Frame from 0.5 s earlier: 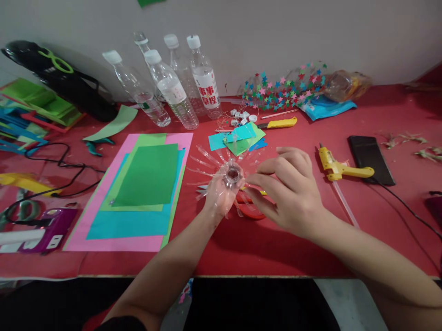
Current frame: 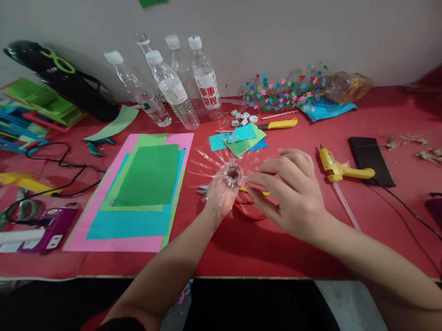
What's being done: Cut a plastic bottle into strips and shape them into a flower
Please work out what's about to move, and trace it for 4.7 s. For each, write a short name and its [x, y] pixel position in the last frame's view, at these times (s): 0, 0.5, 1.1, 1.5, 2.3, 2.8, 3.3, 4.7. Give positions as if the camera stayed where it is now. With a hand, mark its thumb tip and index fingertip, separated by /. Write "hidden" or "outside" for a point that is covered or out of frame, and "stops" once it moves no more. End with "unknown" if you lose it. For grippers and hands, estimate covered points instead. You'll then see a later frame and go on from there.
right hand: [253, 186]/[249, 184] [254, 178]/[246, 175] [247, 183]/[242, 178] [250, 179]/[248, 185] [249, 185]/[248, 182] [249, 182]/[244, 174] [268, 175]/[264, 175] [249, 182]/[247, 178]

